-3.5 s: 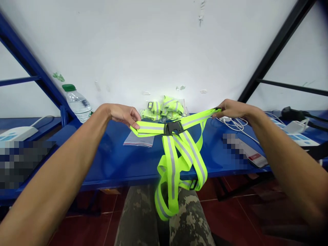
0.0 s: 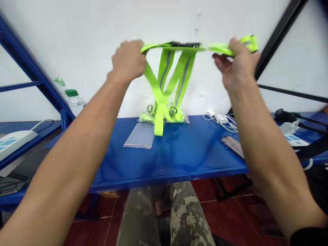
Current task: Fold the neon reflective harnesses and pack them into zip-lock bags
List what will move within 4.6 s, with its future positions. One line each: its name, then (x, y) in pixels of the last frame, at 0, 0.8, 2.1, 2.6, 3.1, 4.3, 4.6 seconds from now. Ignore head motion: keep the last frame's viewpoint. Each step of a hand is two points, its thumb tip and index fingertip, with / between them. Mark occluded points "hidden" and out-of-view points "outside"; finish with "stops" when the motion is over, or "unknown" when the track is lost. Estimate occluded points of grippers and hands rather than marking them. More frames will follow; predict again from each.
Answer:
neon yellow reflective harness: (172, 74) (170, 130) (165, 133) (172, 124) (172, 128) (172, 130) (173, 132)
left hand: (144, 65)/(142, 61) (184, 149)/(181, 143) (138, 149)/(128, 147) (184, 134)/(180, 132) (180, 146)/(179, 142) (184, 154)/(179, 147) (182, 148)/(178, 149)
right hand: (225, 52)/(229, 52) (196, 136)/(199, 134) (176, 152)/(174, 148) (178, 155)/(176, 152) (185, 152)/(178, 143) (185, 155)/(181, 143) (183, 149)/(183, 146)

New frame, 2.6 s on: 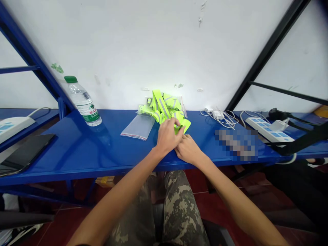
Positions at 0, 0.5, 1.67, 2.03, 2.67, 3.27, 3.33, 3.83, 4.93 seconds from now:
neon yellow reflective harness: (169, 116) (169, 120) (169, 123) (170, 124) (171, 127) (173, 131) (172, 131) (175, 133) (175, 127)
left hand: (180, 125)/(177, 124) (177, 138)/(176, 134) (179, 145)/(175, 139) (178, 139)/(174, 141) (175, 131)/(173, 136) (178, 135)/(176, 134) (178, 136)/(176, 134) (184, 140)/(178, 140) (176, 135)/(172, 135)
right hand: (174, 146)/(172, 144) (181, 143)/(175, 135) (180, 145)/(177, 134) (179, 141)/(179, 138) (176, 135)/(178, 142) (168, 118)/(176, 114) (163, 122)/(172, 113) (173, 116)/(178, 118) (176, 142)/(172, 139)

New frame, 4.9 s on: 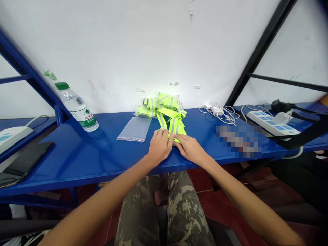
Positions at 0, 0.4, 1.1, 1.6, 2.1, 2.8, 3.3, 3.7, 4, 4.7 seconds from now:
left hand: (174, 135)/(170, 136) (171, 129)/(168, 136) (171, 129)/(169, 126) (171, 131)/(172, 129) (172, 131)/(171, 130) (169, 127)/(168, 127) (168, 125)/(168, 125) (169, 122)/(168, 126) stops
right hand: (174, 143)/(171, 140) (173, 135)/(173, 140) (174, 130)/(173, 131) (174, 127)/(169, 125) (176, 132)/(175, 133) (173, 144)/(174, 137) (174, 131)/(175, 136) (176, 121)/(177, 132) (174, 121)/(176, 129) (173, 141)/(172, 131)

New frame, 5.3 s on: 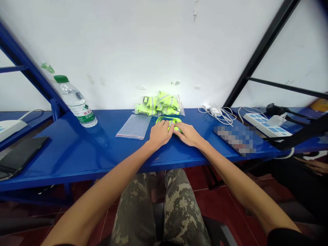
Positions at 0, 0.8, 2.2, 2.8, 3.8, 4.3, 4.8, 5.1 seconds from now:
neon yellow reflective harness: (170, 126) (167, 128) (170, 128) (170, 129) (165, 124) (168, 121) (172, 121) (174, 120)
clear zip-lock bag: (134, 126) (134, 126) (134, 126) (134, 126) (133, 128) (138, 127) (149, 127) (149, 126)
left hand: (173, 125)/(169, 127) (167, 118)/(165, 123) (169, 124)/(171, 118) (172, 124)/(172, 120) (149, 120)/(149, 118) (151, 135)/(149, 127) (163, 122)/(160, 120) (166, 133)/(162, 131)
right hand: (173, 131)/(171, 128) (170, 120)/(170, 125) (169, 132)/(170, 119) (169, 130)/(167, 126) (164, 128)/(168, 128) (166, 125)/(171, 125) (170, 122)/(173, 122) (173, 120)/(176, 121)

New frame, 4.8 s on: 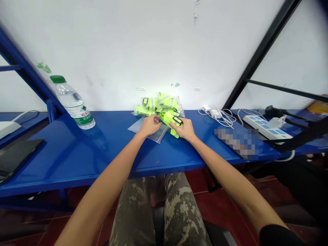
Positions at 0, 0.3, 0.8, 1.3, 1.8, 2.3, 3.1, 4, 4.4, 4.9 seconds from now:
neon yellow reflective harness: (172, 122) (174, 122) (176, 121) (174, 125) (174, 125) (174, 126) (174, 129) (172, 129) stops
clear zip-lock bag: (149, 128) (149, 128) (149, 127) (143, 123) (143, 120) (145, 122) (143, 122) (150, 121) (153, 120) (162, 123)
left hand: (163, 124)/(160, 121) (167, 135)/(162, 133) (163, 136)/(163, 133) (161, 125)/(161, 125) (159, 120)/(159, 121) (158, 127)/(161, 124) (159, 121)/(157, 113) (169, 126)/(172, 120) (170, 128)/(173, 123) (178, 133)/(176, 125)

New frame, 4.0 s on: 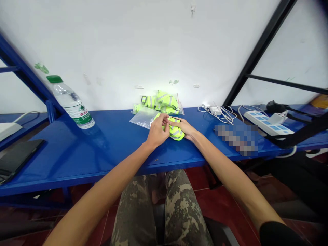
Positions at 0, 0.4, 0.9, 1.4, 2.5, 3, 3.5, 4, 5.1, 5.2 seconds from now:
neon yellow reflective harness: (170, 127) (170, 125) (169, 126) (166, 123) (163, 121) (162, 120) (162, 122) (161, 123) stops
clear zip-lock bag: (148, 119) (151, 118) (160, 121) (163, 121) (163, 122) (163, 121) (162, 122) (161, 125) stops
left hand: (167, 124)/(170, 118) (169, 126)/(171, 121) (177, 131)/(175, 123) (177, 130)/(168, 123) (168, 126)/(167, 128) (170, 133)/(170, 130) (174, 134)/(173, 133) (171, 125)/(171, 118) stops
right hand: (168, 123)/(168, 118) (169, 122)/(172, 118) (172, 123)/(178, 121) (172, 122)/(175, 117) (168, 122)/(176, 122) (171, 121)/(177, 122) (173, 122)/(176, 122) (176, 127)/(173, 121) (174, 124)/(177, 119) (173, 125)/(177, 119)

